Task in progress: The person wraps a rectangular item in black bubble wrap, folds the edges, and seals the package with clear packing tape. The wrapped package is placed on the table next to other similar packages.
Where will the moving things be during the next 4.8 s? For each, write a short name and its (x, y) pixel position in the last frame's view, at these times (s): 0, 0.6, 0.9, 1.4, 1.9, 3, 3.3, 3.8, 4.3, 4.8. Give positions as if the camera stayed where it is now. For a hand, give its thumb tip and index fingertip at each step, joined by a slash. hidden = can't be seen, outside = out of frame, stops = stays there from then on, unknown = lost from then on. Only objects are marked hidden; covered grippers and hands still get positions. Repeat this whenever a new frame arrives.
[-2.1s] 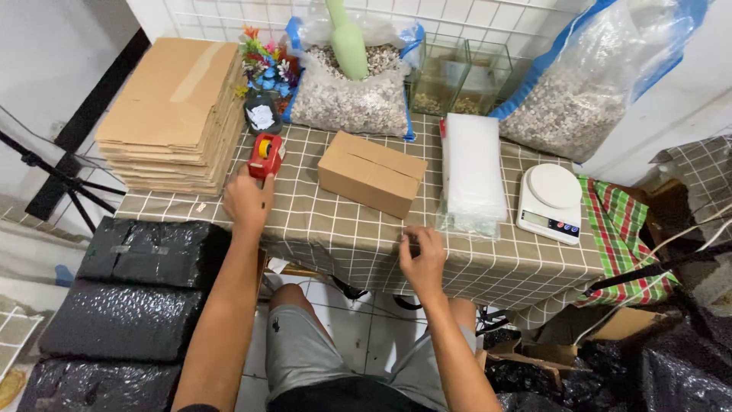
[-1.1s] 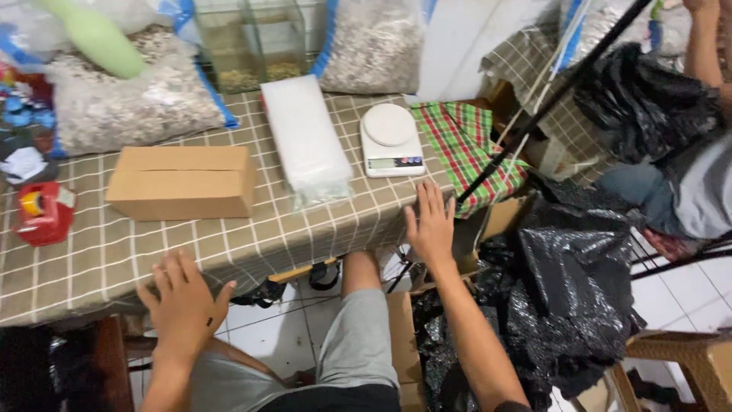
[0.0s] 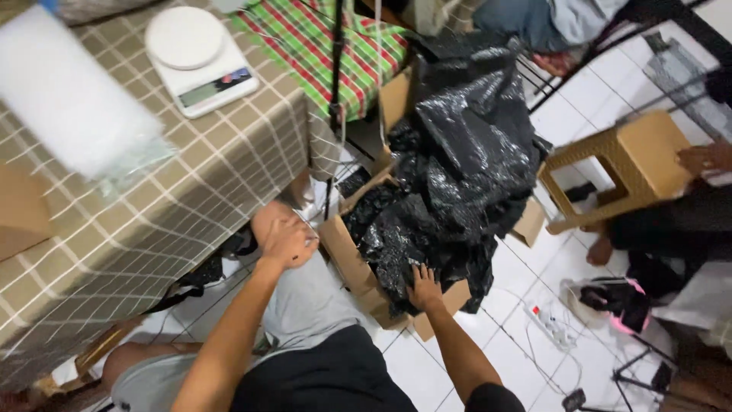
black bubble wrap sheet: (400, 250) (400, 250) (403, 262) (401, 259) (415, 262) (347, 219) (338, 237) (87, 280) (46, 331) outside
crumpled black bubble wrap piece: hidden hidden hidden hidden (450, 227) (473, 231) (462, 221) (428, 249) hidden hidden
left hand: (321, 240)/(315, 244) (320, 250)/(316, 252) (324, 252)/(318, 255) (325, 248)/(320, 253) (349, 240)/(342, 209) (261, 182)/(259, 175) (219, 177)/(232, 176) outside outside outside
right hand: (406, 288)/(413, 263) (413, 298)/(418, 277) (412, 295)/(422, 285) (419, 246)/(430, 236) (451, 216)/(450, 209) (503, 216)/(504, 216) (494, 198)/(495, 194) (467, 235)/(468, 236) (308, 261)/(286, 219) (89, 312)/(101, 321)

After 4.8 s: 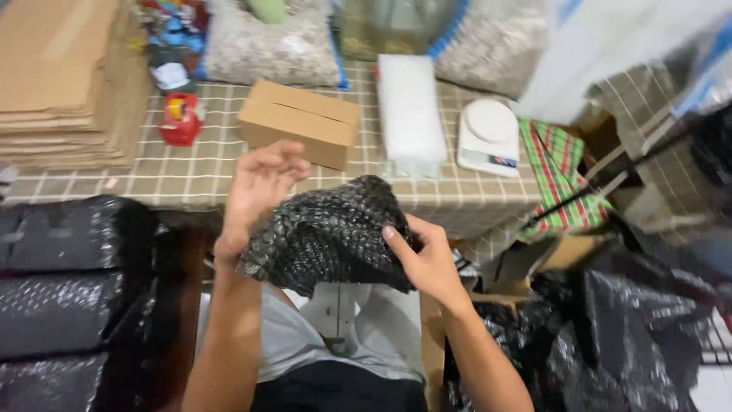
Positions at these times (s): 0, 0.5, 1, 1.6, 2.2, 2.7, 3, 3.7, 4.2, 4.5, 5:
black bubble wrap sheet: (329, 237) (316, 263) (321, 253) (300, 258) (305, 247) (307, 247) (302, 232) (341, 218) (405, 249) (401, 246) (350, 265)
left hand: (230, 270)/(272, 166) (325, 232)/(339, 207) (311, 211)/(317, 211) (320, 196)/(317, 192) (324, 180)/(333, 185) (317, 179)/(324, 186) (267, 150)/(267, 148) (155, 111)/(158, 124) (393, 234)/(413, 187) (397, 204)/(403, 209) (384, 204)/(393, 210)
right hand: (387, 229)/(384, 239) (328, 243)/(334, 222) (370, 240)/(358, 230) (359, 242)/(368, 260) (362, 238)/(371, 252) (374, 243)/(403, 265) (394, 254)/(415, 271) (490, 219)/(489, 229) (453, 235)/(446, 237) (463, 230)/(453, 230) (402, 231)/(402, 227)

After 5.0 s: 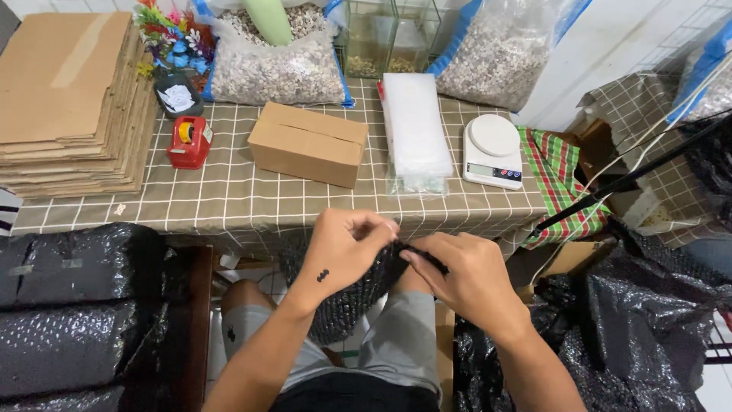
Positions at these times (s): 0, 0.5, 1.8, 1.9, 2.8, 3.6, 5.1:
black bubble wrap sheet: (360, 292) (377, 299) (456, 256) (462, 253) (490, 256) (469, 251) (472, 238)
left hand: (391, 228)/(401, 234) (361, 209)/(354, 195) (321, 210)/(335, 255) (316, 213)/(328, 255) (385, 243)/(368, 259) (414, 317)/(422, 299) (457, 280)/(456, 282)
right hand: (411, 254)/(410, 249) (422, 270)/(418, 237) (534, 172)/(508, 167) (543, 171)/(520, 169) (568, 135)/(551, 137) (526, 113)/(518, 131) (547, 116)/(541, 127)

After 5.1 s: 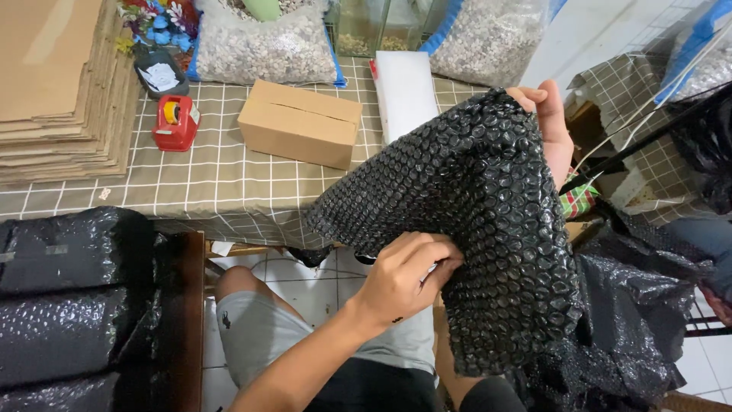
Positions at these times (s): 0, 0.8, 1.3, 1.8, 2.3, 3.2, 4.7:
black bubble wrap sheet: (475, 212) (496, 212) (458, 194) (468, 227) (493, 269) (421, 240) (359, 217)
left hand: (460, 254)/(460, 256) (385, 236)/(400, 253) (340, 260)/(341, 264) (315, 245)/(292, 261) (301, 227)/(322, 237) (299, 220)/(297, 259) (282, 206)/(268, 170)
right hand: (551, 86)/(545, 97) (568, 97)/(562, 107) (542, 88)/(539, 90) (644, 193)/(637, 109) (613, 256)/(607, 235) (519, 154)/(519, 162) (433, 206)/(432, 203)

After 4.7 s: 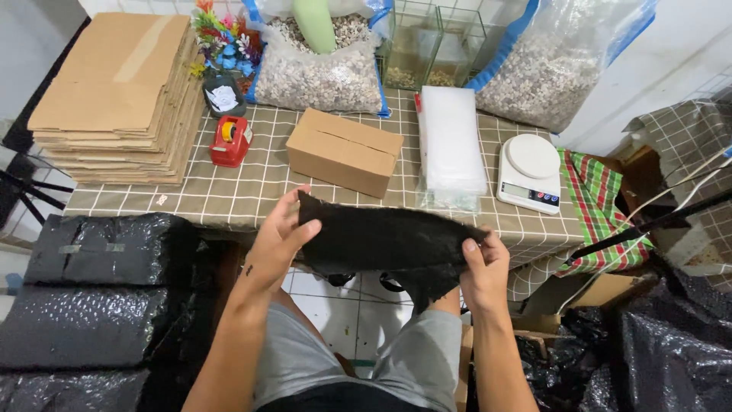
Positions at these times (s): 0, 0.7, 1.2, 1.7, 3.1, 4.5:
black bubble wrap sheet: (391, 244) (336, 185) (340, 187) (333, 186) (344, 187) (351, 181)
left hand: (319, 226)/(310, 189) (298, 107)/(292, 107) (307, 98)/(303, 103) (313, 104)/(308, 108) (313, 103)/(297, 114) (294, 87)/(296, 92)
right hand: (467, 241)/(467, 237) (410, 127)/(409, 130) (405, 129)/(400, 122) (369, 148)/(386, 128) (402, 126)/(410, 128) (412, 122)/(408, 121)

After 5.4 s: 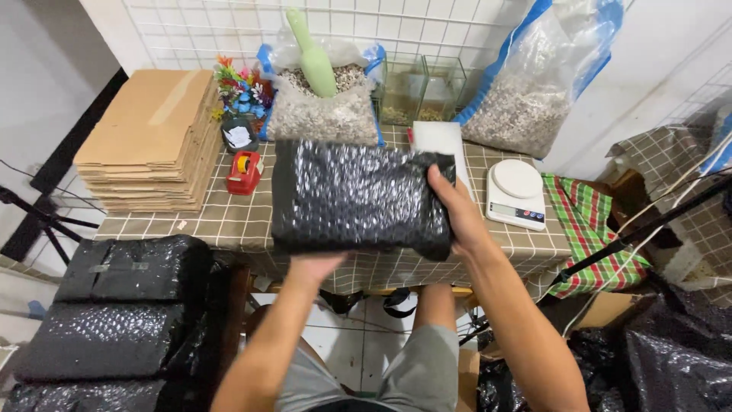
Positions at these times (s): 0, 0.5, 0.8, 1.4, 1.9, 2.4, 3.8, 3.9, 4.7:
black bubble wrap sheet: (360, 197) (352, 246) (340, 193) (347, 201) (355, 197) (362, 198) (349, 197) (350, 200) (338, 209)
left hand: (304, 202)/(346, 187) (327, 171)/(332, 171) (314, 146)/(318, 140) (306, 141)/(303, 139) (384, 235)/(371, 168) (375, 232)/(368, 172) (345, 223)/(348, 167) (347, 227)/(351, 170) (279, 213)/(277, 216)
right hand: (425, 167)/(415, 166) (407, 221)/(401, 195) (383, 245)/(382, 210) (390, 182)/(388, 178) (378, 173)/(387, 176) (392, 237)/(410, 225) (395, 240)/(401, 213) (388, 244)/(397, 241) (388, 214)/(388, 214)

